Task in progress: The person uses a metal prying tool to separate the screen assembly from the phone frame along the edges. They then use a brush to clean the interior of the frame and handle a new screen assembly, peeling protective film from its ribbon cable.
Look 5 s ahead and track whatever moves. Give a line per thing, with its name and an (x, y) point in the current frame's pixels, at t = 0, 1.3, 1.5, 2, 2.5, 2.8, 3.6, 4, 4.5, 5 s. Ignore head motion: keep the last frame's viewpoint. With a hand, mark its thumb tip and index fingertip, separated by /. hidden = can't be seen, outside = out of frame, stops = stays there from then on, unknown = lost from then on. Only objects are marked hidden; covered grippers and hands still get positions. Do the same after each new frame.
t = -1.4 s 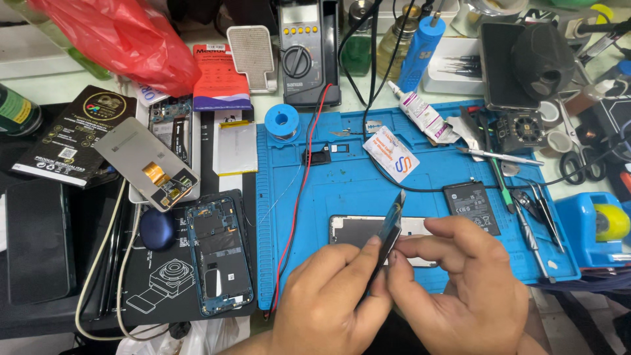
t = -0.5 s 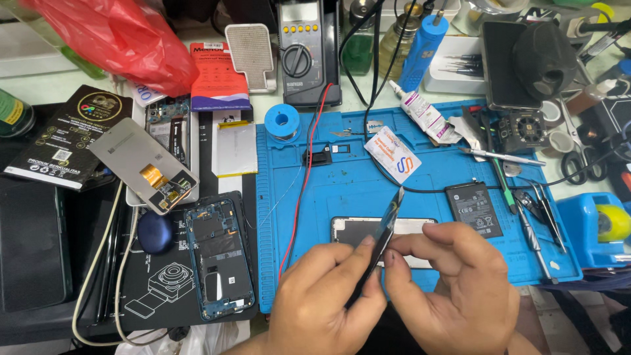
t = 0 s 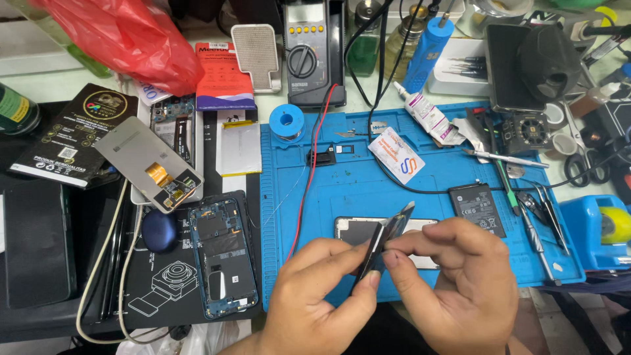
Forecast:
black and gold screen packaging sleeve: (379, 247) (374, 247) (368, 244) (377, 243) (379, 251) (374, 254) (378, 334) (359, 351) (372, 328) (383, 248)
left hand: (373, 281)/(370, 246) (365, 283)/(365, 249) (362, 276)/(358, 242) (374, 283)/(365, 245) (367, 281)/(365, 250) (358, 275)/(356, 251) (356, 320)/(367, 305) outside (337, 302)/(338, 285) (360, 249)/(336, 192)
right hand: (394, 257)/(435, 226) (380, 259)/(419, 238) (376, 259)/(418, 236) (380, 255)/(424, 230) (392, 266)/(429, 237) (404, 257)/(419, 236) (439, 312)/(437, 267) (458, 322)/(452, 273) outside/(386, 298) (395, 299)/(406, 246)

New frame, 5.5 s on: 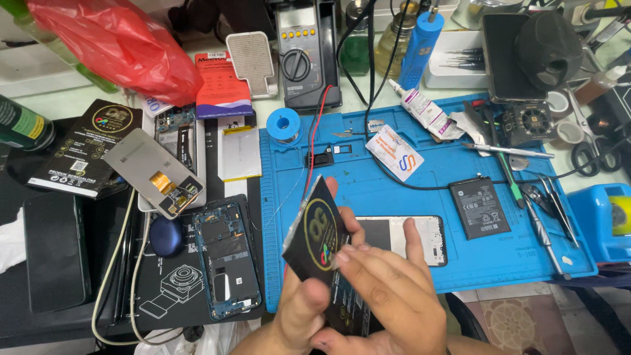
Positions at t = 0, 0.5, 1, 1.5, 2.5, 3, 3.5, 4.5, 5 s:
black and gold screen packaging sleeve: (327, 256) (333, 259) (357, 239) (340, 227) (147, 152) stops
new screen assembly with green film and ribbon cable: hidden hidden (377, 241) (400, 218) (429, 190) (378, 166) (349, 165) (355, 171) (360, 175)
small blue protective film strip: hidden hidden hidden hidden hidden hidden (348, 254) (355, 260) (356, 267)
left hand: (295, 288)/(327, 188) (310, 268)/(342, 192) (394, 296)/(360, 178) (367, 260)/(376, 176) (305, 249)/(300, 153) (346, 215)/(357, 192) (327, 219)/(347, 192) (337, 232)/(355, 203) (341, 235)/(354, 202)
right hand: (318, 338)/(346, 261) (333, 351)/(379, 270) (457, 284)/(430, 236) (400, 234)/(403, 224) (506, 185)/(501, 182) (488, 154)/(455, 168) (382, 239)/(387, 212) (375, 268)/(377, 248) (378, 274)/(381, 257)

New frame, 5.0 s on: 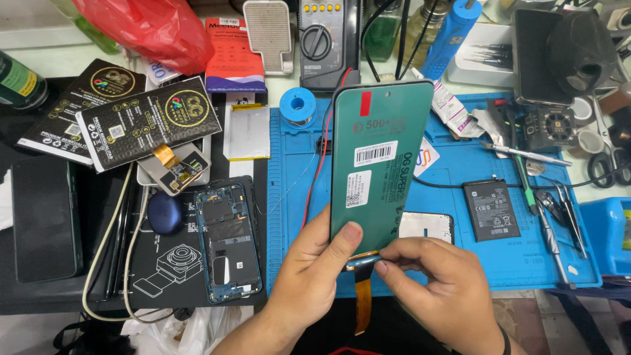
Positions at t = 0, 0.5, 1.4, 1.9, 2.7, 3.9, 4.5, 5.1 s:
new screen assembly with green film and ribbon cable: (375, 168) (388, 180) (372, 194) (345, 191) (360, 106) (360, 136) (337, 129) (360, 141)
small blue protective film strip: (363, 261) (367, 264) hidden hidden (339, 219) (347, 231) (340, 241) (348, 244)
left hand: (352, 229)/(367, 195) (357, 238)/(375, 207) (344, 252)/(356, 220) (326, 254)/(340, 229) (325, 203)/(339, 165) (328, 222)/(340, 182) (319, 217)/(338, 188) (333, 225)/(348, 195)
right hand: (383, 270)/(387, 253) (383, 272)/(388, 255) (367, 270)/(372, 257) (355, 271)/(359, 256) (354, 226)/(360, 216) (355, 238)/(364, 221) (355, 244)/(363, 231) (361, 248)/(367, 235)

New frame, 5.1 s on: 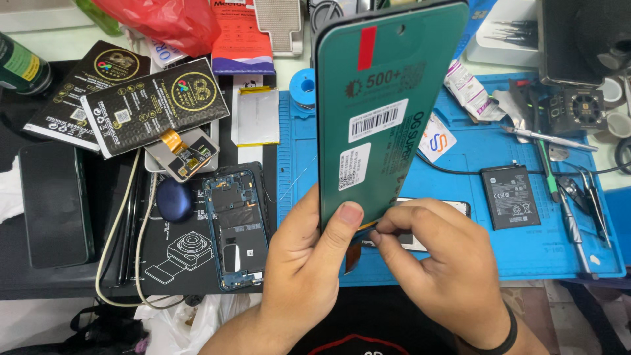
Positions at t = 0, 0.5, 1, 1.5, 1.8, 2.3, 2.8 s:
new screen assembly with green film and ribbon cable: (379, 123) (412, 146) (306, 102) (347, 122) (423, 211) (338, 198) (356, 219)
left hand: (350, 212)/(365, 181) (367, 221)/(374, 183) (308, 179)/(317, 145) (330, 191)/(344, 161) (356, 209)/(392, 199) (270, 182)/(370, 158) (302, 211)/(371, 184)
right hand: (378, 235)/(385, 222) (384, 233)/(392, 224) (423, 191)/(428, 183) (451, 157)/(458, 151) (482, 176)/(468, 146) (380, 244)/(372, 230) (399, 210)/(383, 200)

